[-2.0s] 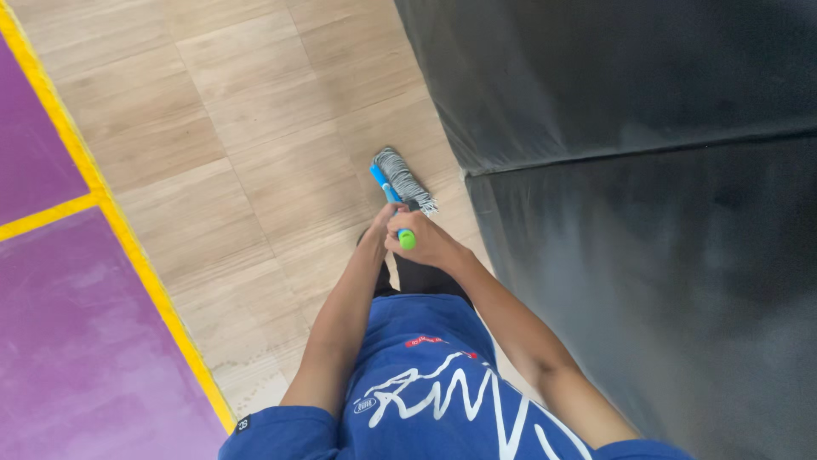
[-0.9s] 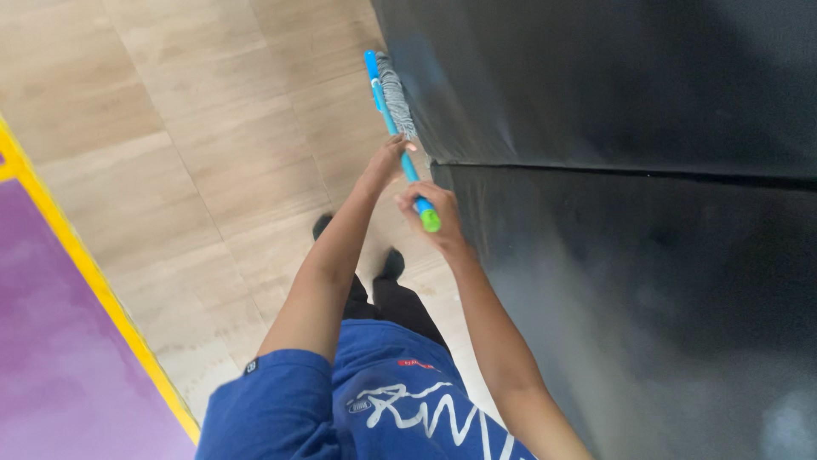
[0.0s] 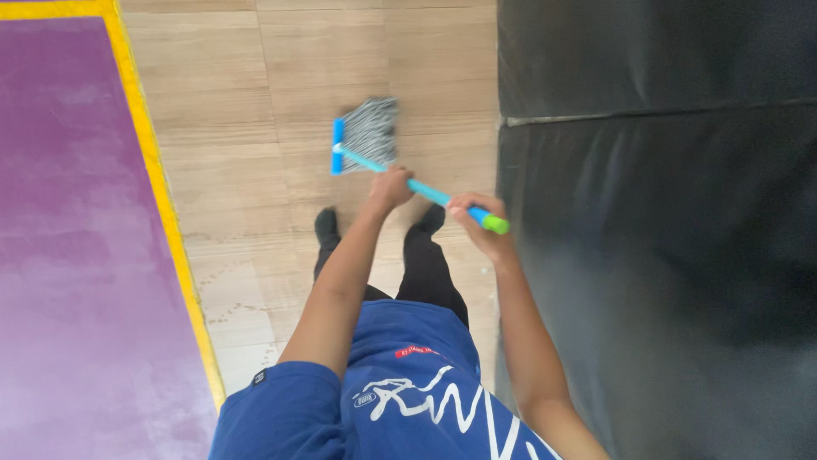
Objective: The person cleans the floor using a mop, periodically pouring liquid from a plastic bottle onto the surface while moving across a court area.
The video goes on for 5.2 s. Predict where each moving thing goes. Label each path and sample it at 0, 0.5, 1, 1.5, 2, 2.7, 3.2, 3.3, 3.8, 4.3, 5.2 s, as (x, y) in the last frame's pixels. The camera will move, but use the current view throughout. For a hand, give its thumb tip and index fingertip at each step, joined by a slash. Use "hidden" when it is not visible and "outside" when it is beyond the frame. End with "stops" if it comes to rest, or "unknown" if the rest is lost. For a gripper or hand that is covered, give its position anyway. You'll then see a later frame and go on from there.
string mop with blue handle: (386, 171) (199, 213) (279, 200) (457, 201) (470, 197) (275, 236) (180, 254) (180, 256) (276, 258) (368, 268) (479, 267)
left hand: (411, 189)/(411, 182) (228, 240)/(207, 207) (337, 206)/(322, 188) (472, 198)/(470, 185) (462, 211)/(468, 203) (302, 243)/(301, 235) (221, 256)/(206, 231) (227, 263)/(205, 231) (330, 257)/(327, 243) (409, 266)/(410, 257) (482, 274)/(483, 269)
right hand: (453, 209)/(458, 213) (277, 238)/(281, 244) (349, 235)/(350, 241) (428, 257)/(440, 259) (472, 255)/(478, 258) (299, 297)/(309, 302) (242, 275)/(247, 280) (249, 279)/(255, 283) (324, 311)/(326, 324) (417, 331)/(422, 341) (481, 336)/(486, 339)

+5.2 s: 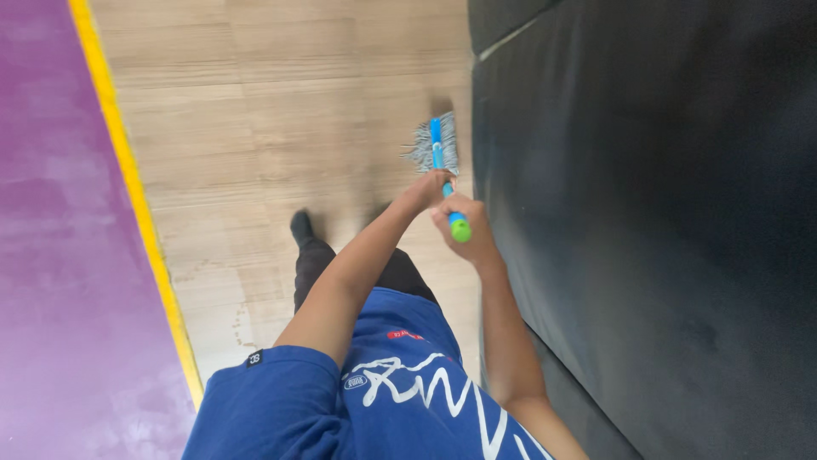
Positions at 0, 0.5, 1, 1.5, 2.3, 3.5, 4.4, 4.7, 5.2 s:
string mop with blue handle: (440, 166) (323, 203) (202, 227) (89, 249) (249, 205) (80, 194) (269, 238) (318, 266) (235, 301)
left hand: (451, 195)/(452, 189) (367, 218)/(367, 210) (268, 227)/(268, 218) (173, 260)/(161, 227) (315, 204)/(314, 194) (140, 199)/(151, 190) (324, 240)/(314, 232) (340, 263)/(339, 256) (278, 292)/(281, 288)
right hand: (435, 212)/(441, 216) (360, 237)/(373, 246) (213, 262)/(227, 271) (153, 264)/(168, 273) (234, 244)/(248, 258) (79, 216)/(96, 230) (270, 300)/(277, 307) (235, 337)/(240, 339) (188, 380)/(201, 387)

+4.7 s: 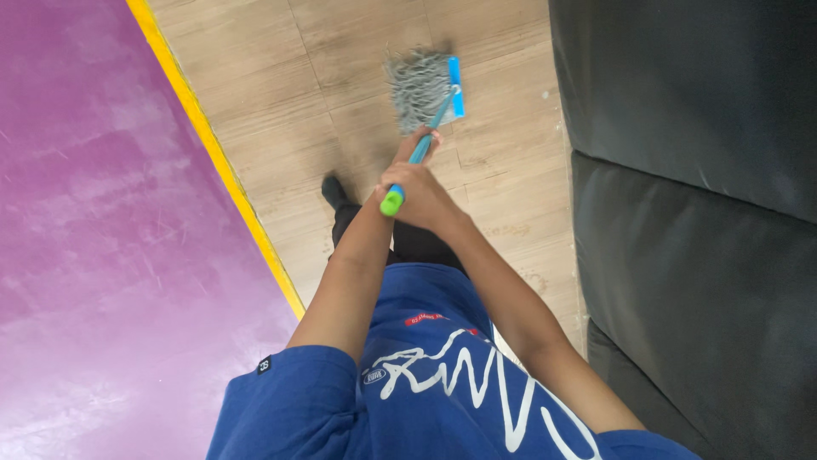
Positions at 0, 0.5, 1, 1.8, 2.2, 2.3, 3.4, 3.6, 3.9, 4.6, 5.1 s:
string mop with blue handle: (433, 125) (353, 180) (276, 231) (318, 246) (423, 233) (444, 232) (475, 149) (489, 122) (504, 62) (482, 83) (413, 202)
left hand: (439, 140)/(437, 133) (382, 183)/(384, 179) (316, 233)/(315, 218) (363, 242)/(345, 211) (449, 215)/(441, 202) (461, 215)/(456, 199) (470, 176)/(468, 187) (482, 155)/(482, 165) (497, 104)/(497, 105) (478, 132)/(473, 121) (402, 286)/(386, 260)
right hand: (380, 191)/(386, 192) (342, 245)/(356, 252) (302, 285)/(307, 292) (380, 280)/(388, 284) (459, 286)/(469, 291) (466, 294)/(478, 296) (483, 202)/(478, 197) (488, 169)/(484, 169) (510, 111)/(505, 115) (471, 99)/(482, 88) (390, 220)/(398, 214)

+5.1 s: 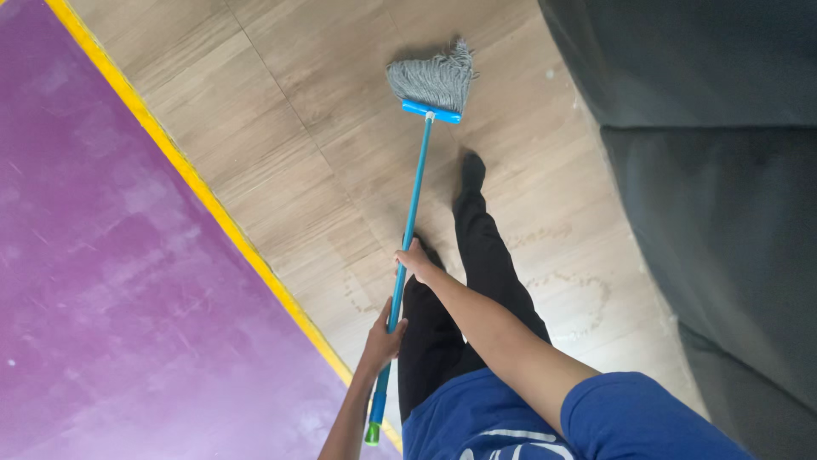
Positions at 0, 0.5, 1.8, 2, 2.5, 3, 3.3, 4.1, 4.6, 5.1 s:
string mop with blue handle: (411, 224) (468, 169) (504, 182) (494, 195) (356, 302) (334, 327) (394, 270) (343, 319) (316, 340) (282, 357)
left hand: (412, 325)/(391, 296) (449, 251)/(443, 221) (500, 243)/(490, 219) (483, 257)/(476, 232) (314, 419)/(314, 388) (305, 437)/(302, 401) (388, 345)/(381, 316) (384, 290)/(373, 268) (362, 324)/(358, 323) (339, 324)/(333, 321)
right hand: (392, 249)/(401, 240) (449, 183)/(457, 181) (486, 183)/(506, 161) (485, 199)/(509, 175) (333, 331)/(363, 306) (323, 344)/(340, 322) (398, 269)/(400, 258) (318, 368)/(330, 380) (283, 456)/outside (332, 414)/(340, 420)

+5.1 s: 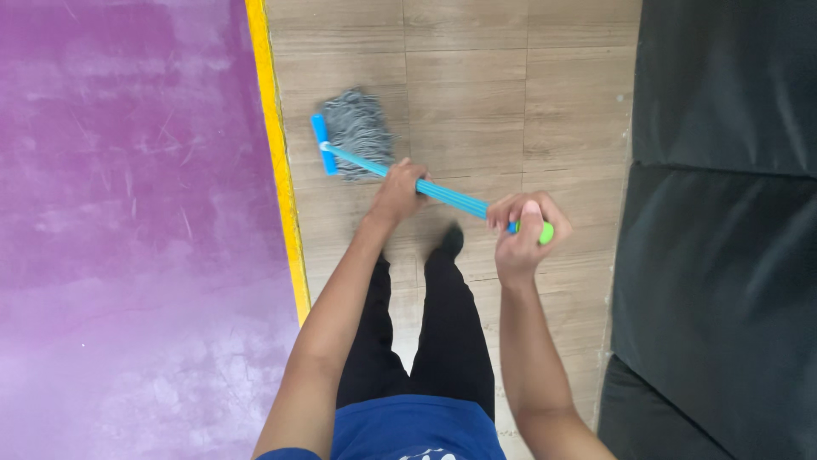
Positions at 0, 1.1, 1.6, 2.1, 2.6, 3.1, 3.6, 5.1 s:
string mop with blue handle: (396, 176) (626, 80) (550, 115) (375, 171) (414, 202) (616, 203) (621, 230) (494, 266)
left hand: (427, 192)/(425, 185) (618, 98)/(602, 112) (530, 132)/(530, 129) (377, 176)/(371, 171) (388, 201)/(391, 193) (568, 202)/(579, 202) (583, 226)/(590, 221) (473, 258)/(460, 239)
right hand: (527, 206)/(513, 227) outside/(815, 98) (693, 107)/(684, 143) (486, 158)/(482, 185) (546, 216)/(545, 241) (778, 244)/(772, 269) (602, 299)/(618, 306) (662, 322)/(654, 344)

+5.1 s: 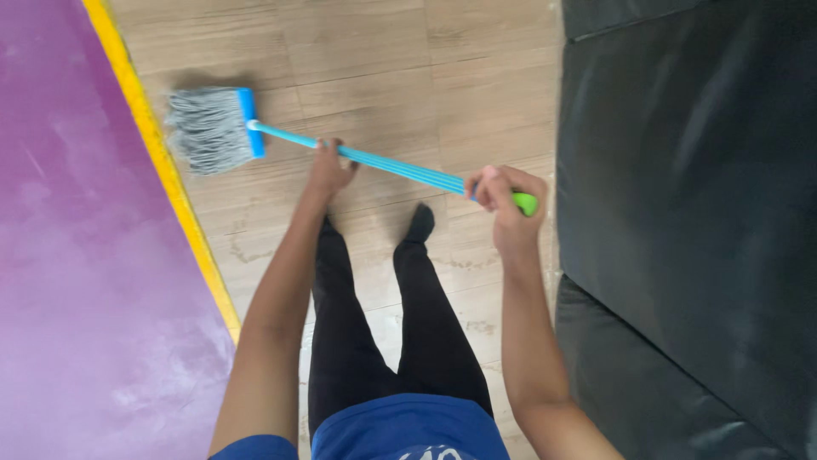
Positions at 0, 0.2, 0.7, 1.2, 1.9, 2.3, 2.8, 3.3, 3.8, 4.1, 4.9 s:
string mop with blue handle: (337, 149) (445, 152) (538, 182) (478, 204) (211, 244) (333, 216) (500, 173) (595, 80) (634, 34) (633, 110) (556, 226)
left hand: (357, 163)/(339, 141) (451, 169)/(435, 144) (547, 178)/(535, 173) (475, 199)/(479, 188) (262, 251)/(230, 221) (351, 208)/(330, 195) (483, 163)/(472, 159) (562, 91)/(558, 89) (596, 50)/(590, 47) (590, 123)/(583, 118) (523, 205)/(523, 198)
right hand: (491, 170)/(486, 204) (633, 185)/(619, 223) (544, 243)/(556, 261) (600, 287)/(602, 305) (327, 253)/(324, 262) (460, 239)/(463, 257) (661, 232)/(657, 253) (672, 150)/(699, 163) (691, 105)/(717, 121) (706, 179)/(731, 194) (722, 316)/(728, 337)

